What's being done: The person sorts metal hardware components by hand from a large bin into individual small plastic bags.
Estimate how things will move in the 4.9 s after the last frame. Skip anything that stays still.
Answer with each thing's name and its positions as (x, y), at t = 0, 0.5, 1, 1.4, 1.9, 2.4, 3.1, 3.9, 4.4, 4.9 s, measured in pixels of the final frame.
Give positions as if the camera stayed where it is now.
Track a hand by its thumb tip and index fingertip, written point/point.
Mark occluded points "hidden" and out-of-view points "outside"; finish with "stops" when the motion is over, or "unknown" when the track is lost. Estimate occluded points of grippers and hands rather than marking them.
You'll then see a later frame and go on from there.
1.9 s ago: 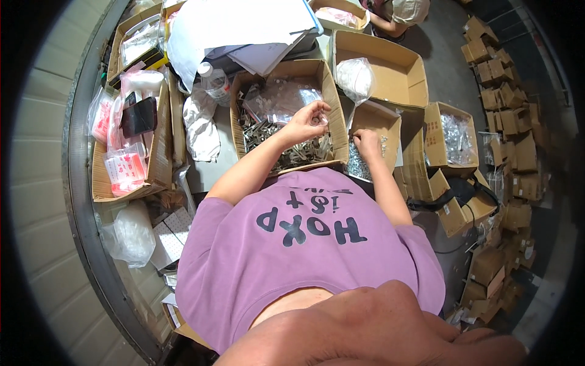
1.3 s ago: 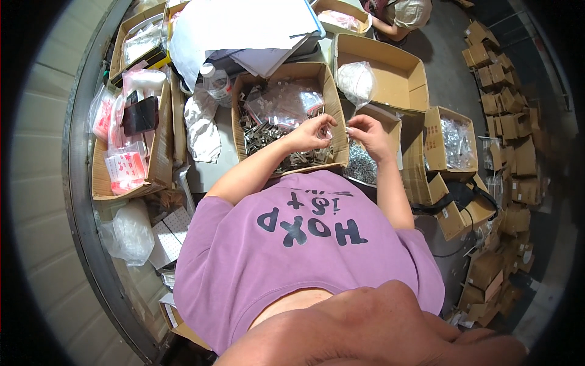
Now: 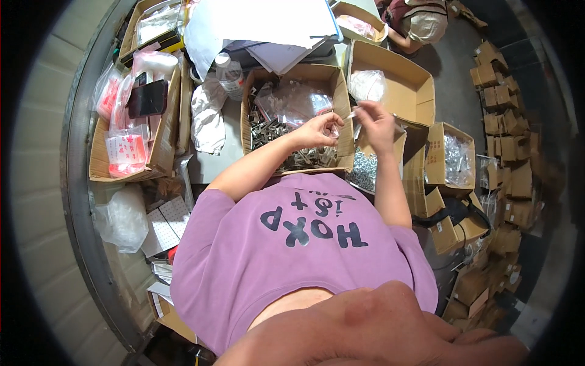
small clear zip bag: (333, 132) (336, 128) (333, 133) (339, 127) (457, 148) hidden hidden hidden hidden hidden
small clear zip bag: hidden hidden hidden hidden (318, 102) (315, 100) (329, 116) (325, 116) (325, 112) (320, 105)
left hand: (336, 145)/(341, 128) (335, 127)/(338, 120) (333, 126)/(332, 127) (330, 116)/(329, 115) (310, 123)/(311, 120) (310, 106)/(304, 92) (326, 111)/(331, 113) (328, 119)/(325, 114) (325, 119)/(329, 103) (320, 111)/(313, 98)
right hand: (358, 111)/(359, 105) (342, 132)/(345, 127) (338, 131)/(341, 128) (351, 131)/(355, 132) (465, 145)/(462, 148) (356, 123)/(359, 118) (334, 124)/(342, 103) (332, 121)/(331, 116) (331, 128)/(328, 119) (332, 155)/(332, 153)

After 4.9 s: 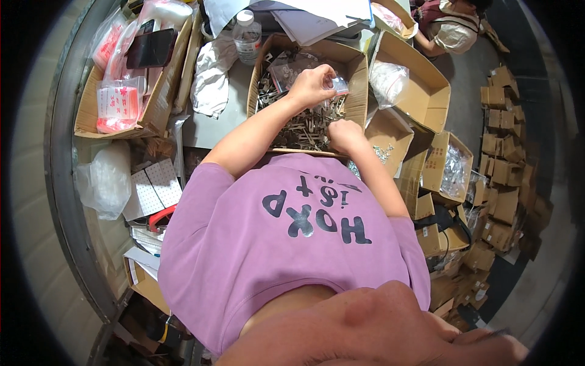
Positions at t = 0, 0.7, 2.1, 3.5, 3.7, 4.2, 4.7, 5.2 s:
small clear zip bag: (335, 86) (337, 99) (341, 112) stops
left hand: (335, 92)/(331, 77) (336, 110)/(339, 97) (349, 130)/(356, 112) (347, 134)/(355, 115) (349, 131)/(355, 114) (350, 125)/(354, 108) (348, 129)/(355, 111) (347, 122)/(356, 110)
right hand: (336, 139)/(336, 137) (355, 122)/(355, 117) (368, 134)/(368, 128) (379, 104)/(377, 96) (393, 90)/(391, 84) (386, 84)/(389, 81) (379, 103)/(380, 92) (350, 121)/(353, 116)

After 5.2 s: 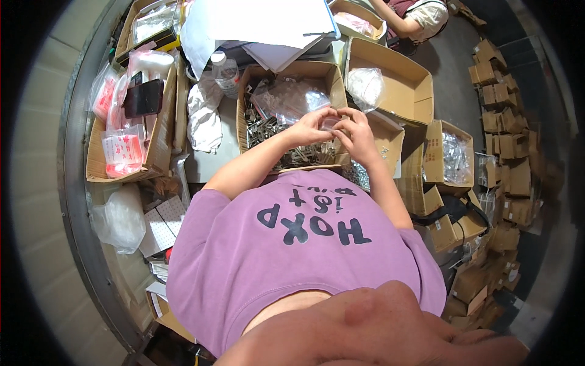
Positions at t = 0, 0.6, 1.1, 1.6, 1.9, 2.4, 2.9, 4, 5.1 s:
small clear zip bag: (330, 124) (329, 138) (372, 128) (341, 141) (348, 141) (453, 149) hidden hidden hidden
left hand: (334, 134)/(340, 120) (332, 125)/(332, 127) (322, 106)/(325, 106) (340, 141)/(344, 135) (342, 140)/(343, 134) (314, 120)/(313, 114) (319, 116)/(319, 108) (321, 104)/(321, 100) (314, 101)/(307, 84)
right hand: (336, 133)/(337, 127) (340, 133)/(343, 133) (381, 135)/(383, 138) (349, 143)/(353, 140) (358, 145)/(363, 142) (455, 151)/(454, 153) (347, 128)/(353, 105) (345, 113)/(347, 109) (325, 131)/(325, 131)

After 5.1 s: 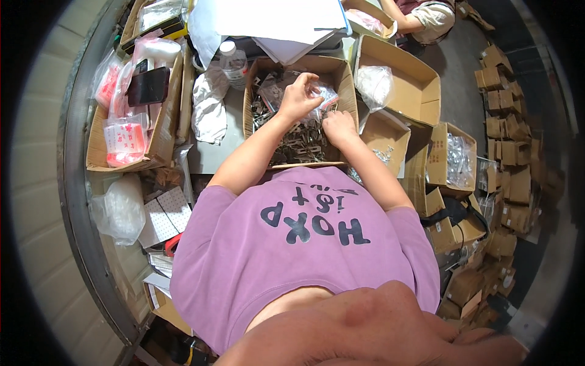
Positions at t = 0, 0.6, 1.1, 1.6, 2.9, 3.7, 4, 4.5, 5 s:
small clear zip bag: (323, 97) (321, 98) (323, 103) (323, 116) (331, 117) (331, 114) (331, 114) (330, 116) (333, 121)
left hand: (322, 97)/(315, 79) (326, 103)/(324, 86) (331, 111)/(328, 95) (328, 108)/(329, 94) (337, 126)/(340, 107) (341, 132)/(344, 107) (339, 131)/(343, 109) (340, 132)/(343, 110) (338, 136)/(344, 116)
right hand: (331, 128)/(330, 127) (331, 119)/(330, 115) (344, 104)/(345, 104) (341, 121)/(342, 119) (340, 123)/(339, 118) (361, 141)/(361, 136) (359, 141)/(360, 135) (365, 141)/(368, 137) (359, 127)/(362, 125)

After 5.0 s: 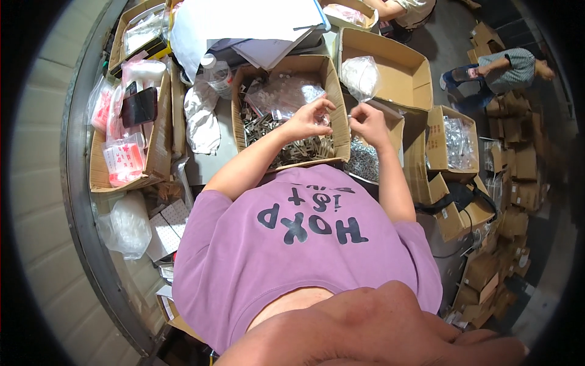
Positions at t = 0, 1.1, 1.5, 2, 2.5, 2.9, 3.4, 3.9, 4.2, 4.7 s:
small clear zip bag: (323, 118) (325, 125) (367, 115) hidden hidden hidden hidden hidden hidden hidden
small clear zip bag: hidden hidden (312, 96) (313, 100) (315, 100) (323, 113) (318, 105) (321, 109) (320, 108) (310, 100)
left hand: (330, 133)/(333, 112) (325, 119)/(325, 118) (309, 104)/(303, 99) (303, 107)/(299, 105) (313, 110)/(307, 97) (324, 121)/(328, 107) (321, 111)/(318, 110) (321, 114)/(320, 109) (321, 116)/(327, 96) (307, 97)/(302, 83)
right hand: (350, 121)/(353, 119) (333, 126)/(337, 123) (382, 117)/(385, 124) (422, 117)/(421, 119) (329, 112)/(326, 104) (332, 113)/(337, 103) (339, 112)/(344, 104) (331, 121)/(329, 111) (332, 129)/(322, 118) (321, 130)/(323, 130)

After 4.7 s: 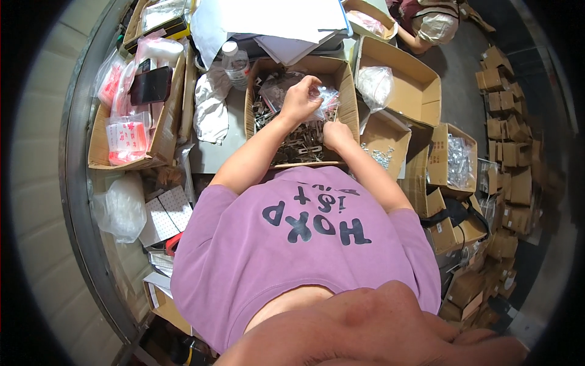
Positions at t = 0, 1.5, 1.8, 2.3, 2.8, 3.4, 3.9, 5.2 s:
small clear zip bag: (324, 102) (327, 99) (328, 98) (328, 108) (327, 105) (330, 113) (331, 115) (334, 123)
flat metal bracket: hidden hidden (324, 135) (343, 112) (339, 110) hidden hidden hidden
left hand: (321, 99)/(318, 84) (324, 103)/(322, 89) (324, 103)/(322, 88) (336, 122)/(338, 105) (335, 112)/(333, 95) (334, 124)/(338, 109) (338, 131)/(342, 116) (340, 139)/(344, 124)
right hand: (328, 133)/(330, 133) (328, 139)/(324, 138) (325, 137)/(326, 134) (348, 107)/(344, 110) (343, 107)/(345, 103) (343, 118)/(339, 111) (372, 125)/(372, 120) (369, 90)/(369, 88)

